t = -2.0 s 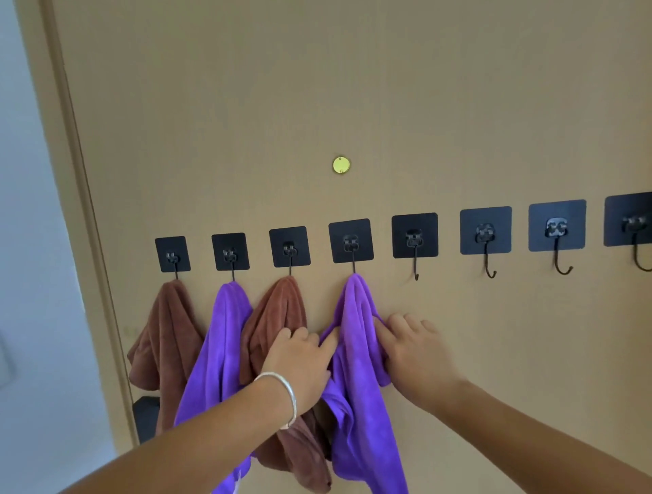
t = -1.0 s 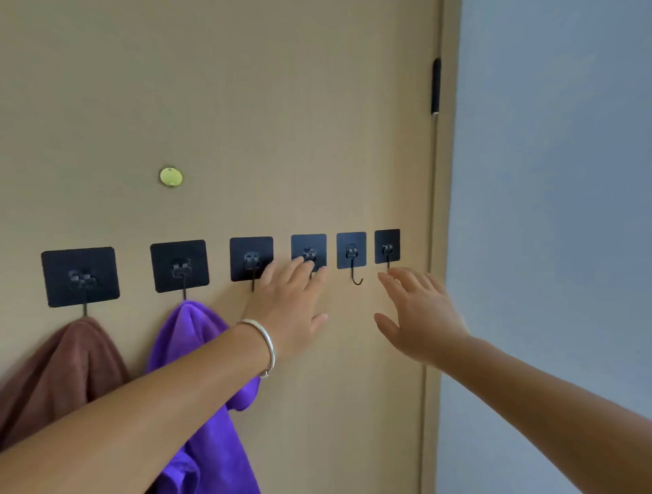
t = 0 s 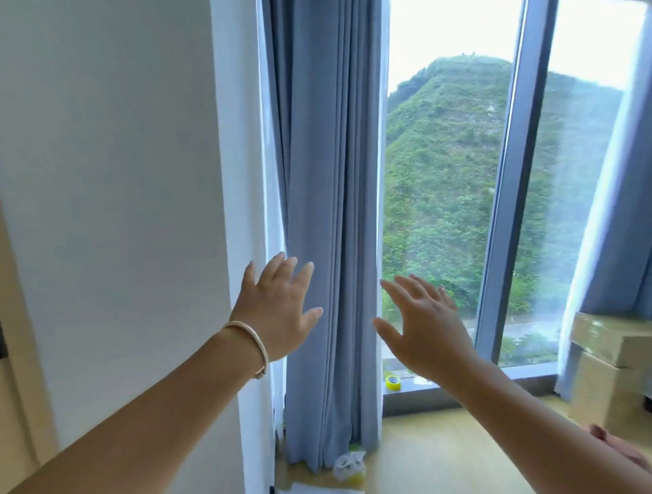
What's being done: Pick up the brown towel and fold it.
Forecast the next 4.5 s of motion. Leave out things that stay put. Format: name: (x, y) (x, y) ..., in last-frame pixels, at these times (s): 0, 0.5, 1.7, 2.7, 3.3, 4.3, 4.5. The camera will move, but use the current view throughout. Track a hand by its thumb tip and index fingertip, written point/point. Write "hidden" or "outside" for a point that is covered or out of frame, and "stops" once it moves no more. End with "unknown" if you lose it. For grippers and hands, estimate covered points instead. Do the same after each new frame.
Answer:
left hand: (321, 301)/(309, 255) (629, 362)/(607, 303) outside outside outside outside outside
right hand: (374, 316)/(382, 276) outside outside outside outside outside outside

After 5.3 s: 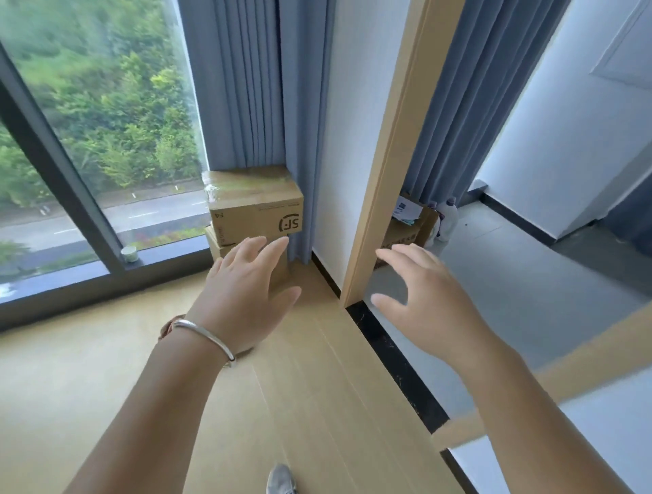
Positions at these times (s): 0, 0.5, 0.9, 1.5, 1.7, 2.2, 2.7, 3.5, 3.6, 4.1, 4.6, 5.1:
brown towel: (168, 328) (168, 328) (168, 328) (168, 328) (168, 328) (168, 328) (204, 327) (104, 335) (86, 354) outside outside outside
left hand: (299, 281)/(285, 229) (182, 228)/(160, 197) (171, 242)/(149, 225) (222, 307)/(207, 300) (233, 321)/(222, 317) (244, 333)/(225, 324) (211, 339)/(213, 335) (37, 352)/(43, 348) (2, 380)/(5, 372) outside outside outside
right hand: (377, 289)/(376, 245) (250, 227)/(243, 198) (228, 233)/(213, 213) (240, 283)/(223, 278) (240, 300)/(224, 296) (236, 311)/(222, 312) (222, 308)/(217, 309) (96, 271)/(95, 271) (71, 283)/(68, 283) (99, 420)/(96, 430) (193, 433)/(197, 440) (61, 493)/outside

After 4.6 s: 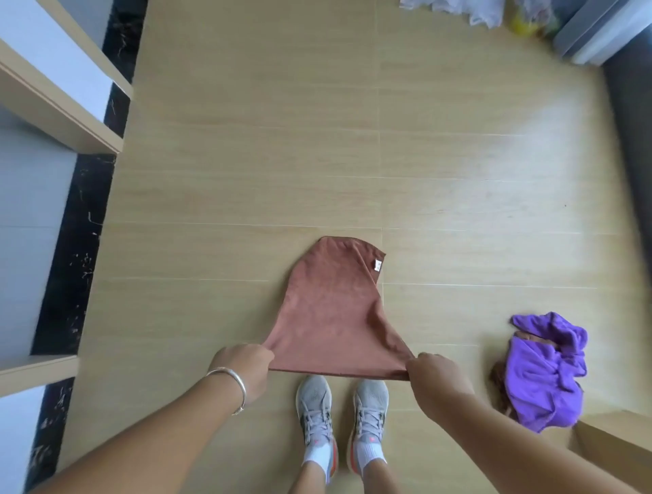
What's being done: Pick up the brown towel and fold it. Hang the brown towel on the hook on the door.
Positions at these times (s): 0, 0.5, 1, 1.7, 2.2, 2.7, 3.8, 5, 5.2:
brown towel: (334, 314) (335, 265) (366, 98) (341, 255) (333, 284) (328, 276) (330, 246) (337, 281) (340, 257)
left hand: (253, 365)/(269, 357) (253, 226)/(263, 231) (219, 59)/(244, 68) (253, 305)/(274, 297) (280, 318)/(280, 317) (278, 231)/(278, 231) (307, 284)/(305, 264) (267, 267)/(280, 266) (255, 239)/(280, 215)
right hand: (430, 373)/(414, 368) (437, 212)/(416, 213) (506, 64)/(468, 68) (411, 311)/(405, 314) (396, 309)/(390, 312) (365, 222)/(368, 217) (348, 285)/(346, 264) (400, 259)/(392, 260) (434, 233)/(417, 235)

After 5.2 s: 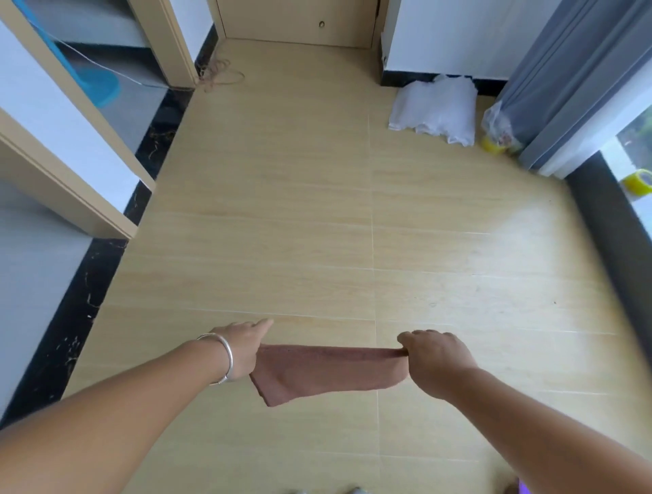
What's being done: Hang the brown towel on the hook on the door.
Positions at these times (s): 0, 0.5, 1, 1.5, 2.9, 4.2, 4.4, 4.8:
brown towel: (326, 369) (350, 211) hidden hidden hidden hidden outside outside
left hand: (241, 347)/(269, 319) (76, 125)/(172, 88) unknown
right hand: (420, 348)/(405, 348) (642, 126)/(594, 146) unknown

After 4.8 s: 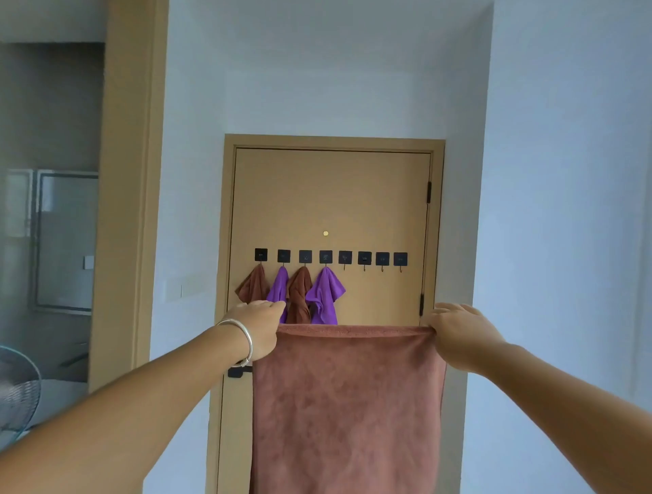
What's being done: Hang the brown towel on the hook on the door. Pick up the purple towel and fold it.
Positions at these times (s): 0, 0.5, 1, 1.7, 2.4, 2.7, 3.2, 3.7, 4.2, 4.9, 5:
brown towel: (346, 409) (347, 362) (357, 329) (336, 297) (335, 288) (340, 291) (347, 297) (343, 299) (343, 299) hidden hidden
left hand: (265, 321)/(281, 307) (284, 312)/(297, 297) (307, 292)/(318, 287) (313, 275)/(319, 277) (327, 265)/(332, 262) (331, 271)/(333, 270) (341, 286)/(339, 285) (350, 269)/(350, 269) (395, 281)/(398, 266) (453, 305)/(463, 283) (464, 309)/(475, 286)
right hand: (441, 324)/(427, 337) (407, 309)/(394, 312) (400, 293)/(390, 297) (370, 272)/(361, 271) (361, 266)/(351, 266) (354, 272)/(352, 268) (348, 287)/(346, 280) (377, 280)/(376, 280) (417, 284)/(418, 277) (480, 316)/(491, 305) (489, 324)/(503, 312)

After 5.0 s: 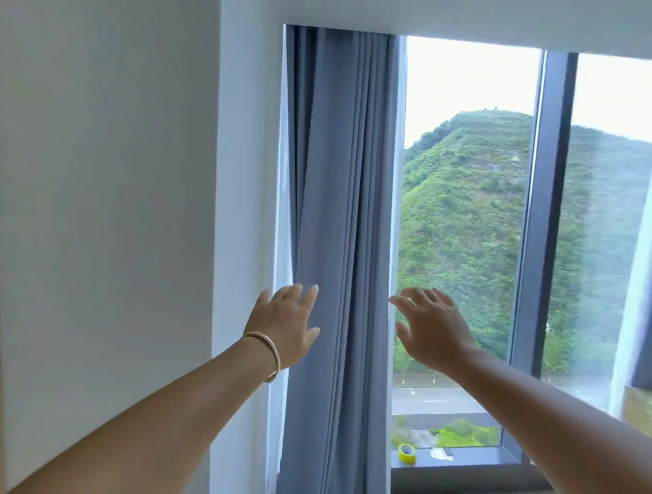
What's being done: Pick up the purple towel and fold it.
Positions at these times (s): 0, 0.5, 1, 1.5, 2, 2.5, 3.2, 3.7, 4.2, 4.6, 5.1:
left hand: (319, 321)/(315, 277) outside/(646, 366) outside unknown
right hand: (398, 325)/(393, 302) outside unknown

